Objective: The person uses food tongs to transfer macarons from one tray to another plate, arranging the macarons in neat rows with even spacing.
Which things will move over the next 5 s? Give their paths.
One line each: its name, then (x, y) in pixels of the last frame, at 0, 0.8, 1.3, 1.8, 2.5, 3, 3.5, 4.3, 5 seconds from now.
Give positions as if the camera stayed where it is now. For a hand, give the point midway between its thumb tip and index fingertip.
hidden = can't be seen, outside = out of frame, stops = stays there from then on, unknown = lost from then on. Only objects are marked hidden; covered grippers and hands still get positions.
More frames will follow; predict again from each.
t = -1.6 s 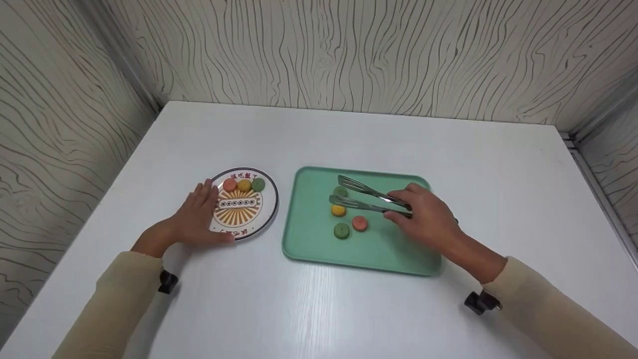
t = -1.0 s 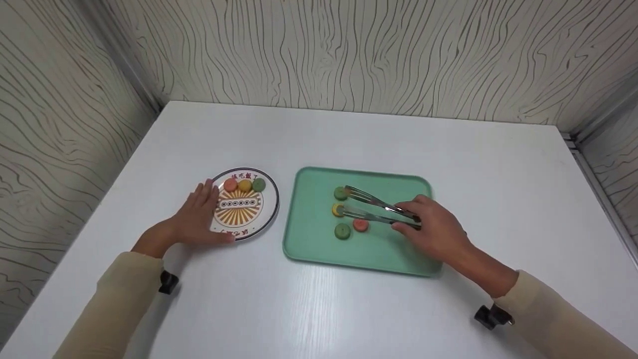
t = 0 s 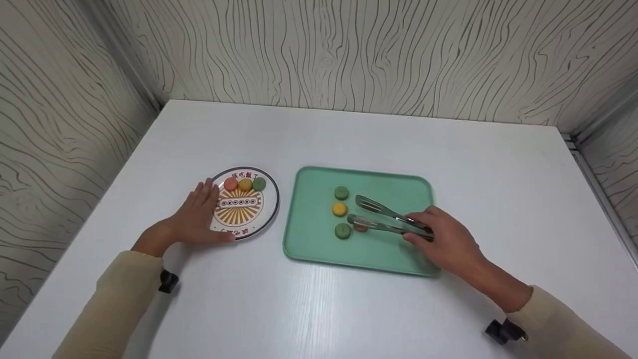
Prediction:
metal food tongs: (404, 223) (404, 225) (403, 226) (401, 226) (402, 226) (402, 225) (401, 221) (397, 214) (390, 208)
pink macaron: (361, 224) (361, 222) (361, 220) (360, 217) (360, 217) (360, 215) (359, 211) (353, 205) (346, 199)
right hand: (411, 238) (412, 240) (410, 240) (406, 240) (409, 241) (408, 240) (407, 235) (403, 229) (396, 222)

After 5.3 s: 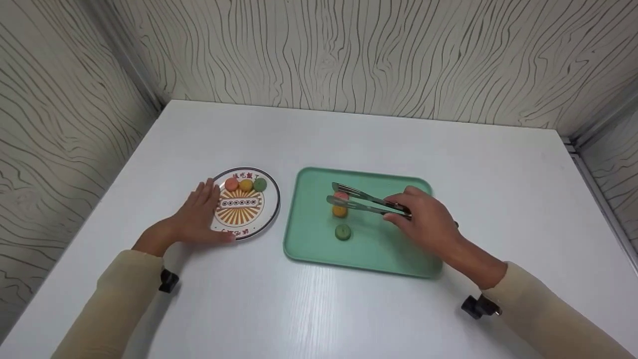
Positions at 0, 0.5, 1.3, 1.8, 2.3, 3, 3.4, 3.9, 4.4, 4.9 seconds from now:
metal food tongs: (385, 206) (377, 204) (361, 203) (351, 202) (339, 202) (328, 201) (319, 200) (306, 201) (295, 202) (287, 204)
pink macaron: (341, 197) (334, 196) (318, 197) (308, 196) (299, 197) (287, 196) (278, 196) (265, 198) (255, 200) (247, 201)
right hand: (390, 221) (383, 219) (368, 218) (357, 216) (347, 217) (337, 215) (328, 214) (313, 215) (303, 216) (294, 217)

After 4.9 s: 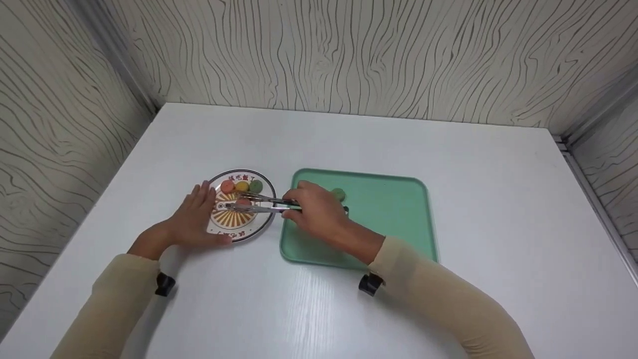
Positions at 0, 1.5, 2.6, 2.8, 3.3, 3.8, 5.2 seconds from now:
metal food tongs: (283, 205) (282, 211) (267, 203) (267, 204) (272, 206) (278, 206) (303, 203)
pink macaron: (243, 203) (240, 209) (226, 198) stops
right hand: (290, 218) (293, 222) (278, 217) (278, 217) (281, 219) (288, 219) (311, 215)

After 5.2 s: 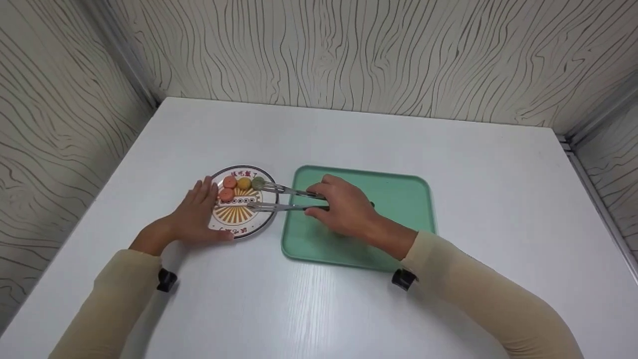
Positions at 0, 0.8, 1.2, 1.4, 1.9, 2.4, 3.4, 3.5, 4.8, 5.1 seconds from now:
metal food tongs: (305, 200) (325, 197) (339, 193) (344, 195) (357, 198) (368, 207) (383, 223) (384, 224) (386, 233) (385, 233)
right hand: (313, 213) (334, 209) (346, 206) (350, 208) (364, 210) (374, 220) (389, 235) (391, 236) (393, 246) (391, 247)

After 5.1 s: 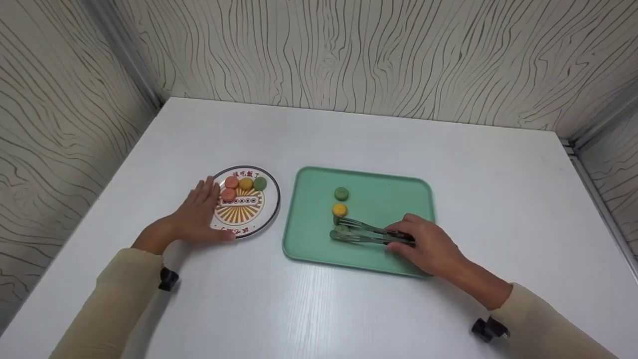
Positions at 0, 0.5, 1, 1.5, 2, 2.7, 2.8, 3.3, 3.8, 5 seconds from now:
metal food tongs: (386, 235) (385, 235) (385, 234) (382, 232) (378, 227) (366, 217) (363, 216) (355, 210) (346, 206) (317, 201)
green macaron: (341, 230) (341, 229) (340, 228) (338, 223) (334, 220) (322, 209) (319, 208) (310, 204) (302, 200) (272, 195)
right hand: (392, 249) (392, 249) (391, 247) (390, 244) (386, 240) (374, 232) (371, 231) (363, 225) (354, 222) (324, 215)

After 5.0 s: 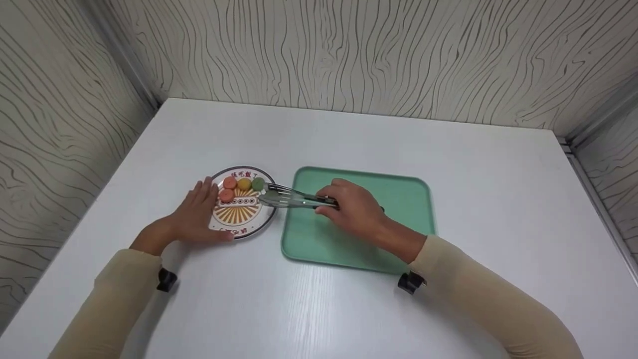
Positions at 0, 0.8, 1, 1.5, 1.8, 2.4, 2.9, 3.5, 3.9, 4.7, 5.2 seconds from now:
metal food tongs: (315, 201) (298, 200) (293, 200) (285, 200) (281, 200) (280, 199) (280, 200) (286, 202) (283, 200) (289, 204) (295, 205)
green macaron: (270, 195) (255, 196) (252, 196) (246, 198) stops
right hand: (323, 215) (306, 214) (302, 214) (295, 213) (290, 213) (291, 212) (291, 212) (297, 214) (295, 211) (298, 215) (304, 219)

